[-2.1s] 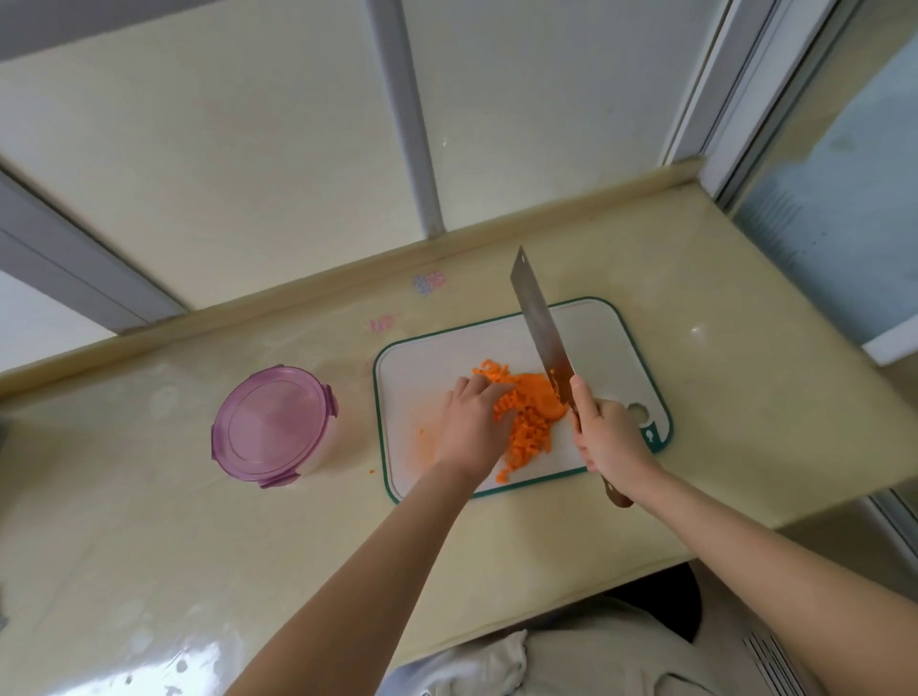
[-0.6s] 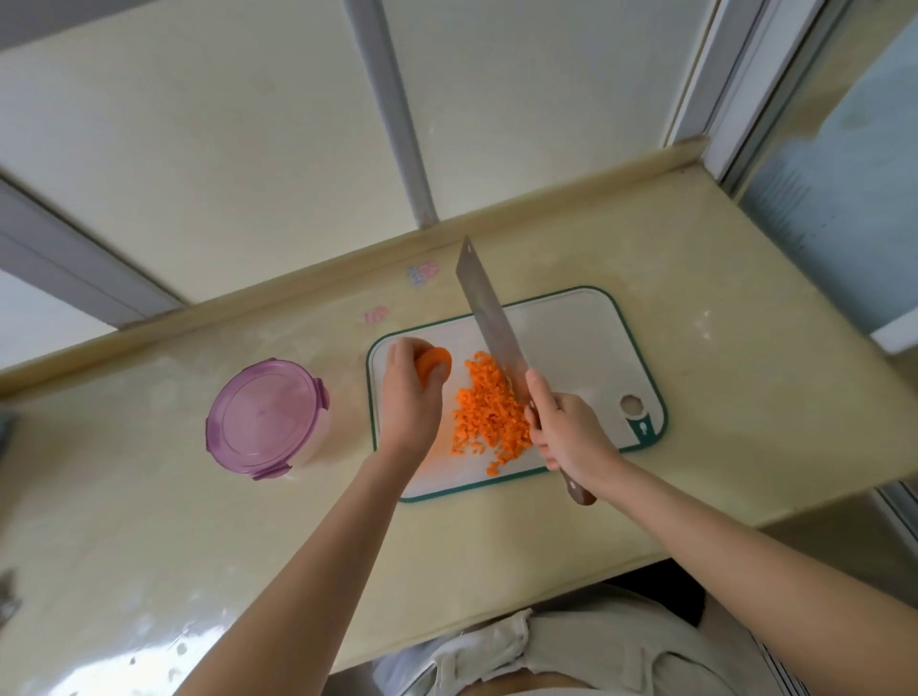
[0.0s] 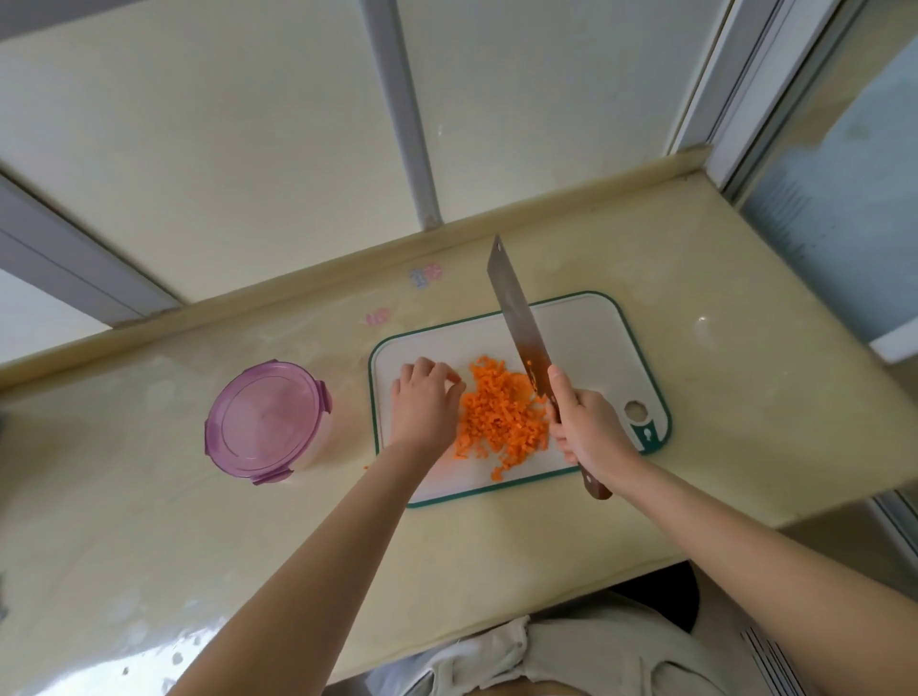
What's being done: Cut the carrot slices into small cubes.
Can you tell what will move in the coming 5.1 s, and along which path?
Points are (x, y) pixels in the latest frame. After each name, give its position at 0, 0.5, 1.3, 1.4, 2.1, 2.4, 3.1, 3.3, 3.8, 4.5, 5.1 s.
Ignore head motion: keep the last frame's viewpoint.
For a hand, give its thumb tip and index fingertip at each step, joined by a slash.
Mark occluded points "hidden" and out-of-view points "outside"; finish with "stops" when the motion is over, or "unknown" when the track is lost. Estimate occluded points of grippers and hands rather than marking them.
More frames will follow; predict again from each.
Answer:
cleaver with wooden handle: (531, 344) (569, 339) (528, 338) (500, 349) (466, 390) (447, 402) (474, 411) (502, 393) (468, 415) (451, 421) (454, 421)
stack of carrot slices: (436, 411) (430, 432) (430, 432) (430, 432) (428, 433) (389, 421) (400, 432) (427, 438) (442, 444) (443, 454) (447, 459)
single carrot slice: (522, 387) (499, 378) (461, 362) (438, 389) hidden hidden hidden hidden hidden hidden hidden
pile of diced carrot: (501, 415) (501, 415) (501, 415) (501, 415) (494, 409) (496, 408) (509, 404) (533, 408) (516, 405) stops
left hand: (457, 375)/(453, 368) (514, 372)/(522, 351) (449, 355)/(451, 358) (427, 372)/(432, 377) (453, 440)/(420, 415) (415, 418)/(387, 412) (424, 425)/(393, 417) (450, 427)/(421, 418) (464, 454)/(435, 395) (467, 462)/(443, 419) (457, 461)/(443, 425)
right hand: (547, 364)/(552, 415) (579, 351)/(585, 409) (540, 362)/(547, 414) (519, 372)/(526, 424) (485, 409)/(496, 457) (470, 417)/(484, 468) (503, 413)/(514, 463) (523, 399)/(535, 450) (488, 427)/(503, 478) (470, 440)/(490, 498) (471, 435)/(491, 483)

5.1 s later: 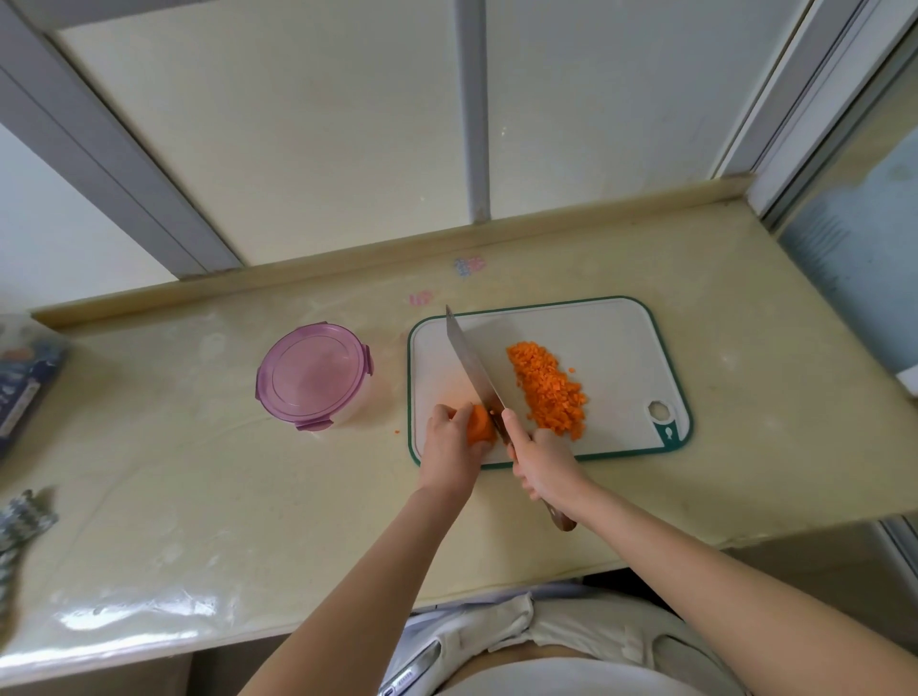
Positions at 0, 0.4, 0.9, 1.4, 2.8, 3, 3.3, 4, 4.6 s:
left hand: (483, 435)/(472, 402) (478, 419)/(458, 400) (478, 420)/(461, 409) stops
right hand: (502, 408)/(517, 454) (514, 397)/(528, 446) (509, 405)/(526, 457) (498, 402)/(520, 461) (509, 412)/(534, 462) (504, 410)/(530, 462) (497, 409)/(517, 454) (495, 390)/(516, 441) (508, 411)/(531, 461)

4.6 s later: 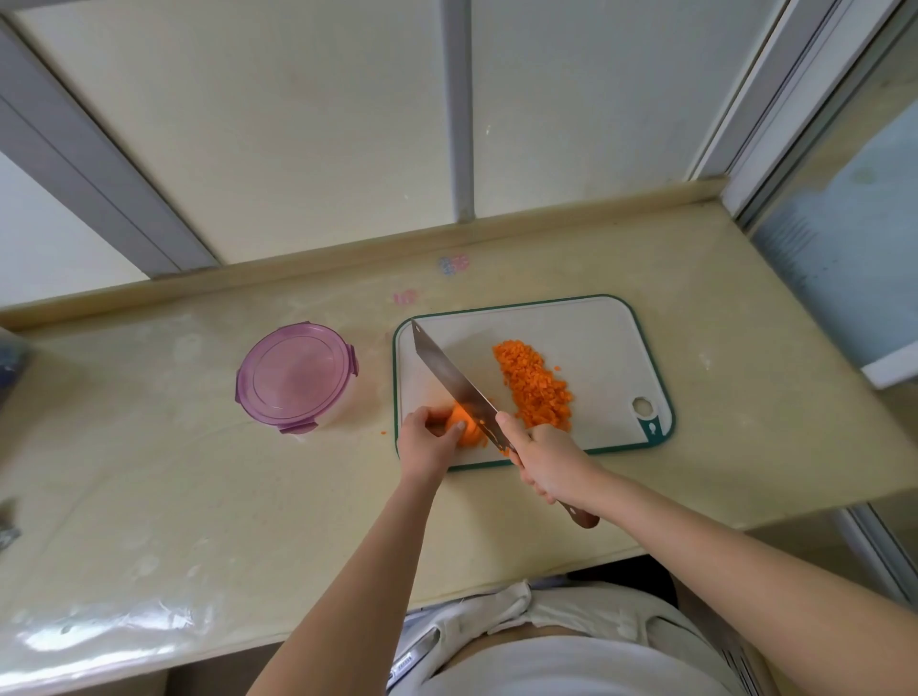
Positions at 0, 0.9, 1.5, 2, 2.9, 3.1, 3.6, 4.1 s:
cleaver with wooden handle: (478, 406) (453, 392) (473, 378) (473, 409) (453, 394) (458, 389) (469, 394) (472, 408)
right hand: (497, 410)/(520, 460) (471, 409)/(495, 451) (493, 385)/(515, 440) (498, 415)/(523, 469) (472, 403)/(501, 452) (477, 395)/(502, 443) (488, 400)/(514, 448) (488, 410)/(515, 462)

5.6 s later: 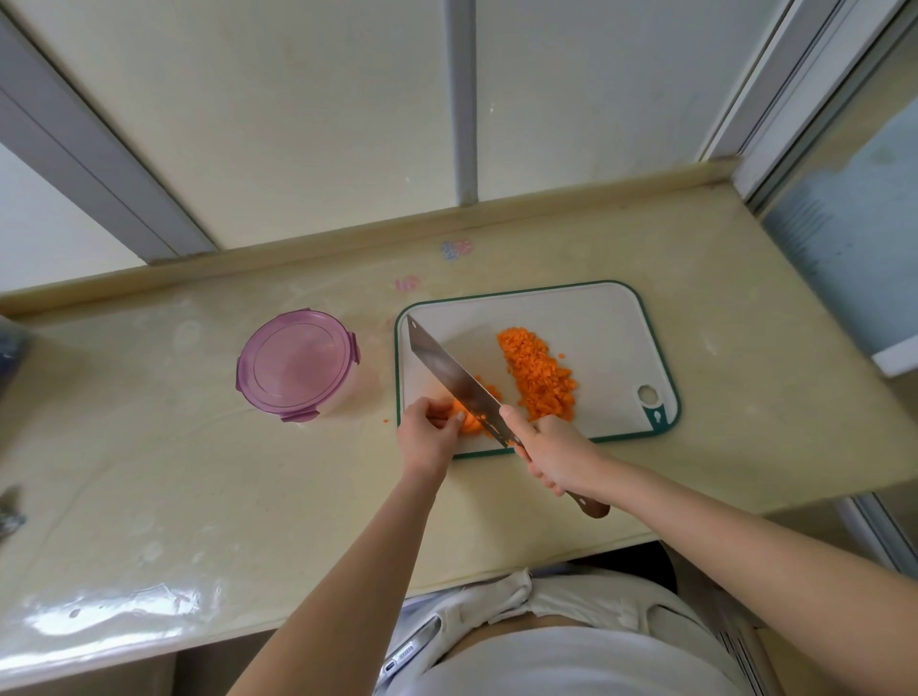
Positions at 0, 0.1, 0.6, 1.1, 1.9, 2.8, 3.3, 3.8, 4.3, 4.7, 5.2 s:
cleaver with wooden handle: (479, 400) (478, 400) (461, 389) (456, 378) (479, 404) (453, 392) (461, 383) (476, 404) (465, 404) (448, 394) (461, 385)
right hand: (499, 404)/(525, 452) (499, 406)/(524, 454) (478, 397)/(504, 444) (475, 382)/(498, 431) (499, 410)/(526, 460) (478, 411)/(511, 453) (476, 388)/(506, 434) (490, 408)/(518, 454) (485, 414)/(514, 457) (466, 415)/(497, 458) (480, 394)/(507, 444)

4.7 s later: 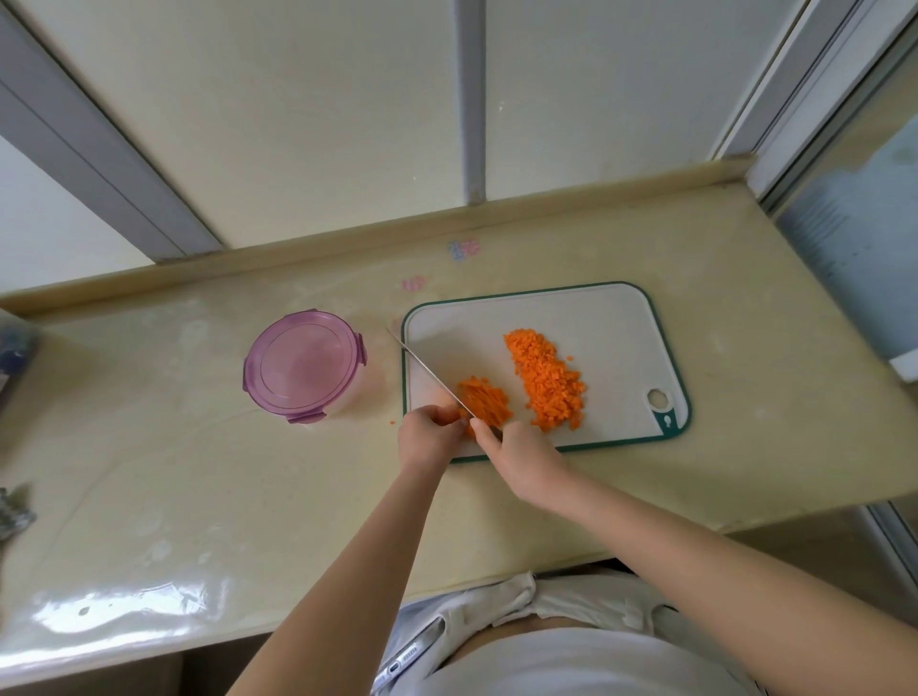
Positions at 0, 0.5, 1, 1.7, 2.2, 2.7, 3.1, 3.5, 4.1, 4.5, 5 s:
cleaver with wooden handle: (455, 397) (468, 388) (480, 405) (478, 408) (456, 392) (463, 393) (462, 388) (476, 409) (467, 408) (454, 392) (458, 393)
right hand: (473, 418)/(504, 463) (487, 398)/(514, 448) (499, 414)/(525, 461) (492, 414)/(526, 464) (477, 410)/(509, 454) (482, 402)/(513, 455) (481, 400)/(510, 451) (493, 419)/(521, 465) (483, 414)/(518, 462) (475, 406)/(509, 452) (475, 402)/(504, 450)

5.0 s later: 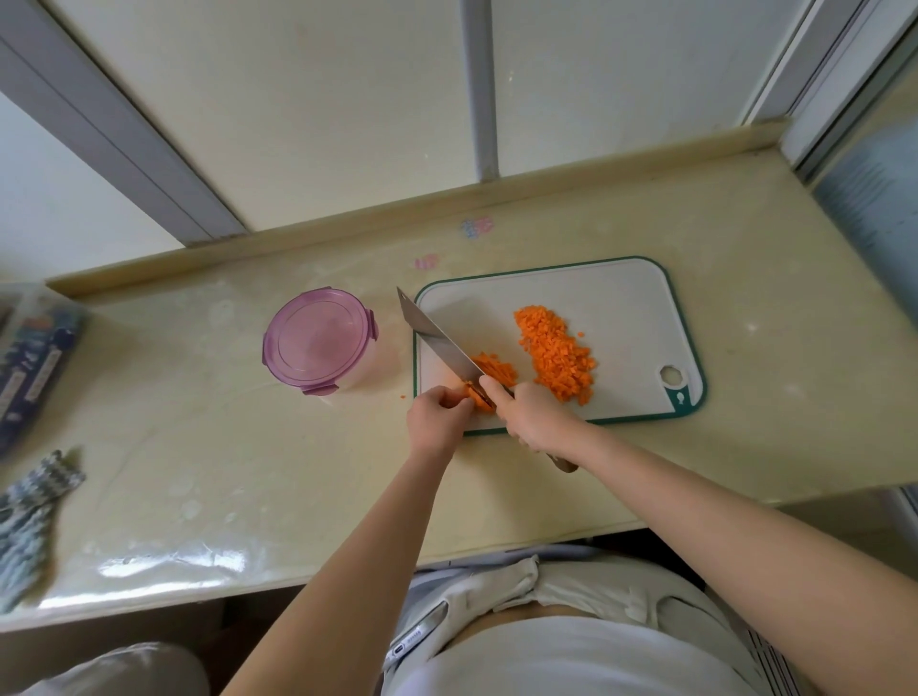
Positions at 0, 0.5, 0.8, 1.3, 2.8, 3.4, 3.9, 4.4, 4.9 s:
cleaver with wooden handle: (463, 366) (481, 384) (482, 387) (476, 383) (513, 337) (522, 317) (531, 330) (544, 333) (552, 333)
stack of carrot slices: (489, 382) (489, 382) (489, 381) (488, 382) (493, 382) (493, 392) (500, 398) (498, 384) (498, 378)
left hand: (467, 401)/(468, 405) (470, 398)/(471, 403) (469, 398)/(470, 402) (469, 399)/(471, 405) (497, 431)/(513, 417) (495, 373)/(499, 362) (502, 427)/(519, 356) (470, 423)/(504, 395) (487, 406)/(503, 373)
right hand: (480, 375)/(508, 422) (499, 395)/(530, 443) (500, 397)/(529, 444) (496, 389)/(530, 438) (538, 347)/(559, 397) (547, 334)/(559, 385) (555, 343)/(570, 395) (565, 345)/(578, 397) (571, 347)/(582, 397)

